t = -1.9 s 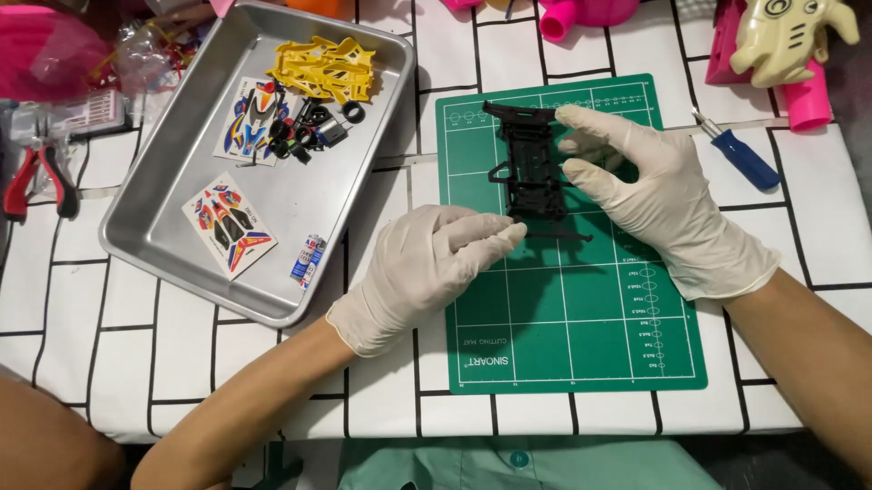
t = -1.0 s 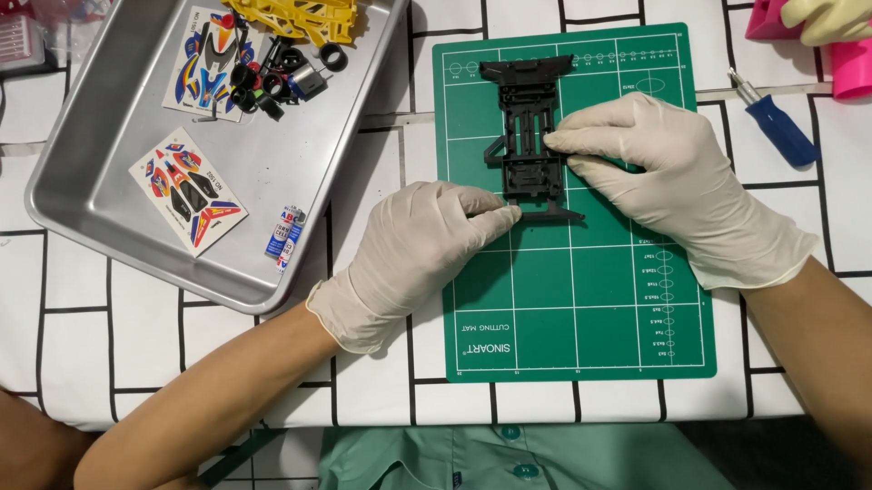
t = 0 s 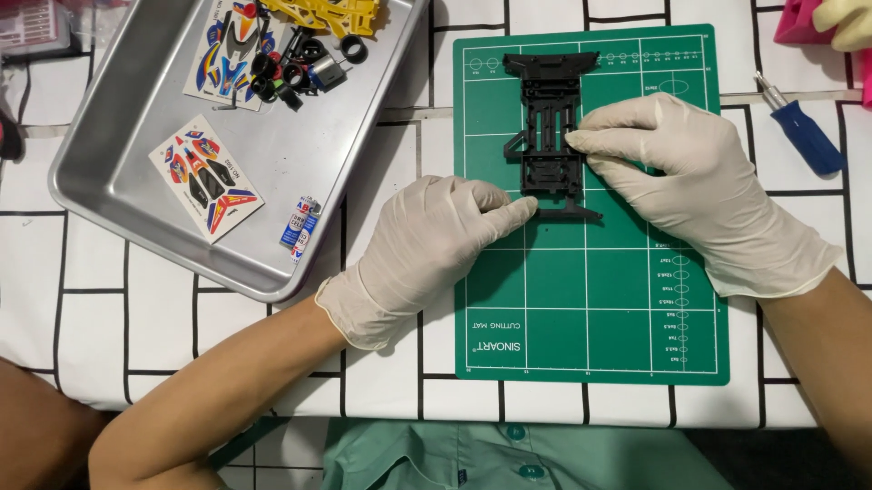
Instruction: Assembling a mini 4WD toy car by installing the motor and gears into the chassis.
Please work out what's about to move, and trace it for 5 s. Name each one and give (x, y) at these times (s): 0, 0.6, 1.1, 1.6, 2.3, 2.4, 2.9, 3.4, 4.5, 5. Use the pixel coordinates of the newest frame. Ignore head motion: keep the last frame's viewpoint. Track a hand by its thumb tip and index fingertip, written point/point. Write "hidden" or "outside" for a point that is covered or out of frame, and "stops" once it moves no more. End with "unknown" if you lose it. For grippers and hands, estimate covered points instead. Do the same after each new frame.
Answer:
thin metal axle: hidden hidden hidden hidden hidden hidden hidden hidden (481, 121) (536, 206)
left hand: (493, 213)/(533, 197) (503, 207)/(526, 194) (386, 99)/(382, 117) (301, 100)/(280, 30) (240, 73)/(249, 39) (255, 78)/(260, 38) (242, 59)/(225, 82) (219, 73)/(226, 80) (439, 143)/(442, 115) (517, 208)/(510, 200)
right hand: (584, 148)/(572, 141) (586, 152)/(573, 143) (586, 153)/(574, 144) (585, 156)/(574, 142) (585, 156)/(573, 143) (584, 158)/(573, 143) (585, 156)/(574, 142) (588, 155)/(576, 142) (586, 153)/(595, 121) (549, 196)/(543, 177)

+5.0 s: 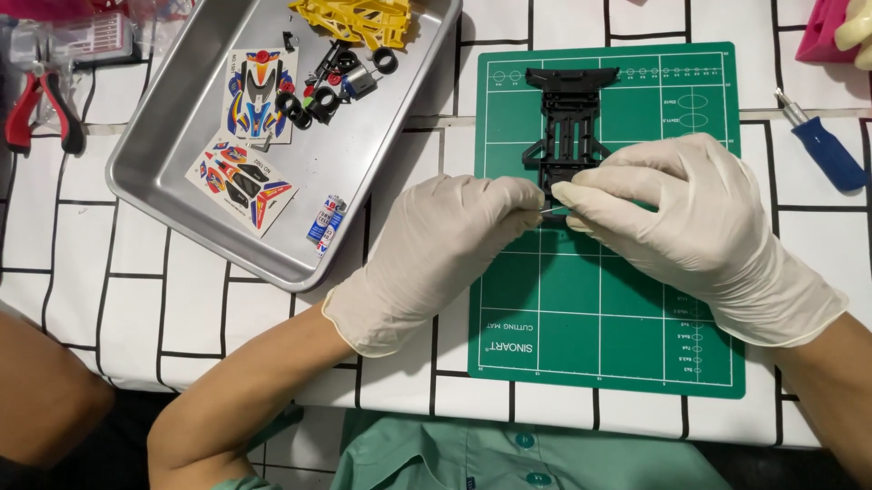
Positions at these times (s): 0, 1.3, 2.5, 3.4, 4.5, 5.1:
thin metal axle: (552, 210) (571, 165) (576, 164) (559, 197) (571, 224) (560, 219)
small black wheel hub: (320, 113) (320, 113) (484, 146) (541, 199) (552, 221) (546, 211)
left hand: (534, 211)/(527, 204) (291, 82)/(295, 52) (495, 171)/(488, 121) (540, 220)/(546, 182) (553, 231)/(557, 202) (542, 225)/(550, 193)
right hand: (565, 201)/(559, 182) (623, 152)/(600, 150) (605, 157)/(599, 153) (582, 195)/(571, 177) (588, 235)/(565, 238) (610, 197)/(580, 201)

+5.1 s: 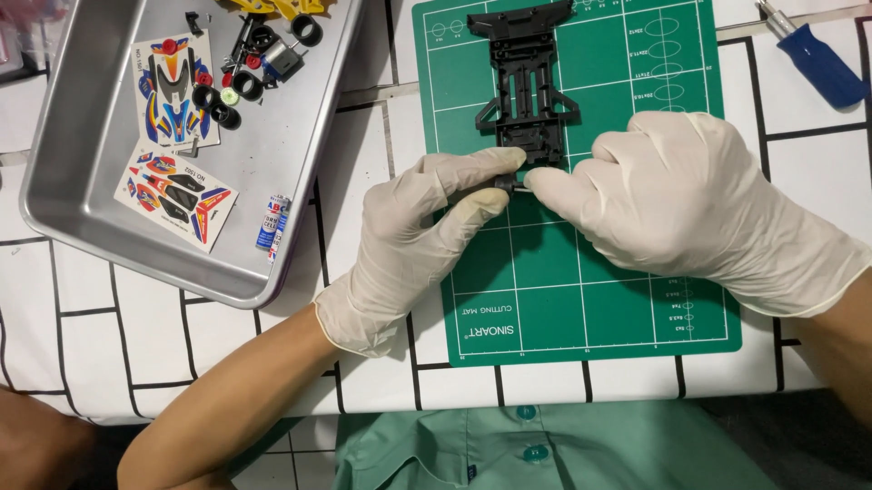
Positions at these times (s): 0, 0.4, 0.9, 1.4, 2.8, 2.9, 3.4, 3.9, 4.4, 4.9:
small black wheel hub: (504, 185) (508, 195) (511, 187) (516, 200) (507, 210) (504, 209) (509, 203) (514, 196) (520, 185) (532, 175)
black rubber tire: (247, 86) (247, 86) (247, 86) (247, 86) (247, 86) (247, 86) (247, 86) (247, 86) (250, 90) (420, 130)
left hand: (503, 201)/(506, 163) (515, 205)/(514, 175) (506, 207)/(506, 169) (520, 210)/(515, 180) (522, 239)/(511, 186) (520, 239)/(509, 187) (523, 239)/(499, 167) (236, 98)/(216, 53) (249, 104)/(251, 56) (431, 155)/(418, 83)
right hand: (577, 156)/(544, 165) (551, 208)/(535, 196) (582, 165)/(560, 177) (547, 197)/(543, 200) (537, 202)/(542, 204) (558, 182)/(539, 195) (535, 203)/(533, 186) (538, 179)/(535, 176) (542, 171)/(538, 165) (549, 164)/(553, 155)

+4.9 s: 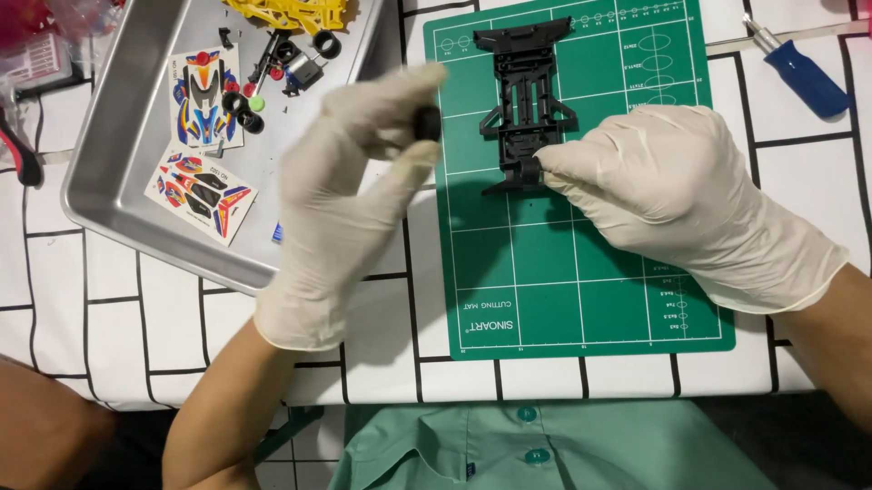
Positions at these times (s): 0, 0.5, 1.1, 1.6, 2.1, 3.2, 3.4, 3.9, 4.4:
small black wheel hub: (530, 171) (528, 184) (525, 195) (526, 200) (525, 202) stops
black rubber tire: (426, 124) (499, 186) (502, 192) (502, 195) (503, 198) stops
left hand: (436, 147)/(425, 83) (498, 203)/(508, 159) (505, 218)/(510, 168) (506, 223)/(509, 175) (506, 228)/(509, 177) (507, 231)/(504, 181) (510, 236)/(505, 182) (507, 230)/(504, 181) (506, 239)/(494, 193)
right hand: (546, 163)/(549, 153) (545, 175)/(547, 170) (534, 193)/(538, 178) (534, 201)/(539, 185) (535, 198)/(535, 186) (532, 196)/(549, 203) (531, 194)/(548, 204) (536, 201)/(538, 195) (533, 203)/(539, 200)

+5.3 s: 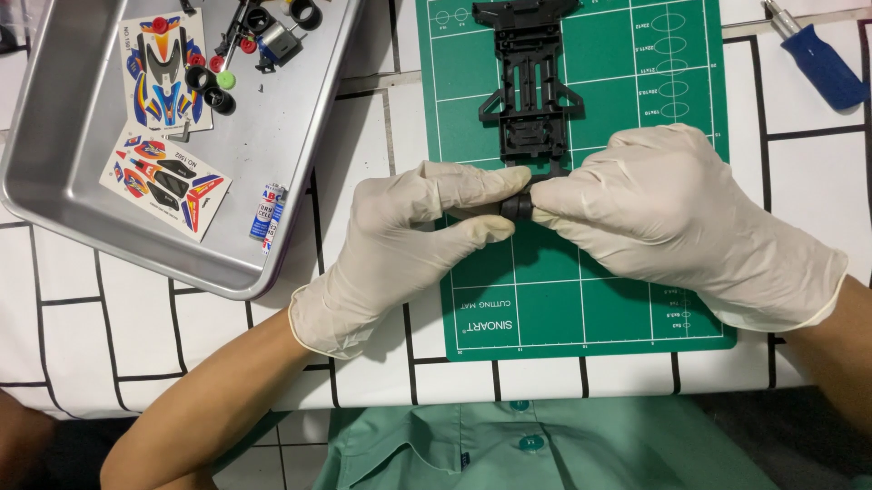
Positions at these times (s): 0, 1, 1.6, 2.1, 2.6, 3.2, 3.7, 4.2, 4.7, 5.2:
left hand: (502, 230)/(413, 224) (511, 232)/(481, 207) (507, 235)/(407, 225) (502, 242)/(504, 188) (520, 243)/(506, 144) (506, 233)/(498, 180) (510, 246)/(492, 185) (516, 251)/(489, 193) (517, 251)/(493, 193) (514, 252)/(497, 191)
right hand: (536, 202)/(540, 198) (541, 182)/(537, 191) (539, 190)/(549, 200) (542, 198)/(542, 210) (551, 169)/(547, 184) (558, 174)/(545, 189) (553, 180)/(536, 194) (555, 179)/(534, 195) (563, 180)/(541, 197) (578, 176)/(548, 194)

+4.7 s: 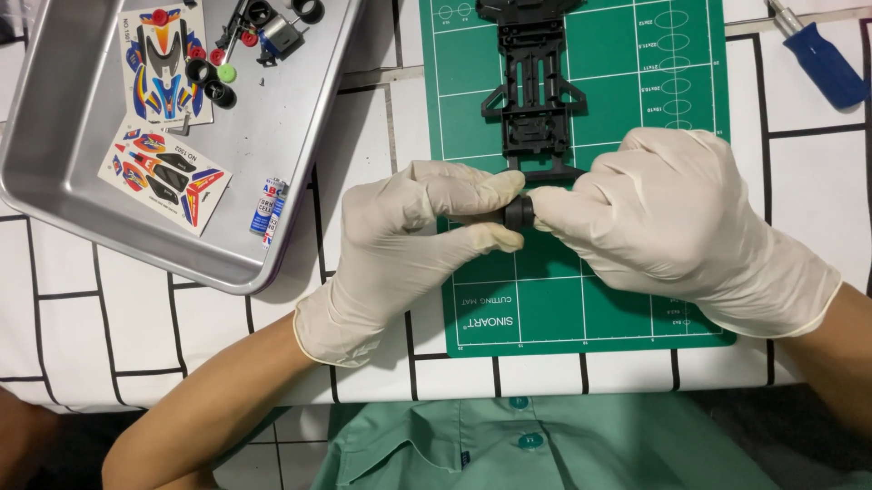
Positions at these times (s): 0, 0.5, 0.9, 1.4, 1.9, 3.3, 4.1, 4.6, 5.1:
black rubber tire: (514, 214) (516, 211) (520, 208) (517, 204) (521, 205) (521, 198) (524, 203) (523, 210) (524, 215)
left hand: (521, 249)/(498, 190) (518, 249)/(502, 188) (521, 242)/(511, 180) (521, 241)/(508, 181) (526, 233)/(506, 180) (514, 226)/(515, 171) (521, 234)/(517, 178) (524, 235)/(521, 193) (540, 237)/(526, 188)
right hand: (567, 178)/(545, 195) (582, 174)/(552, 192) (539, 199)/(554, 192) (538, 190)/(546, 192) (541, 191)/(562, 198) (540, 193)/(550, 188) (543, 210)/(543, 205) (540, 205)/(544, 199) (541, 200)/(541, 214)

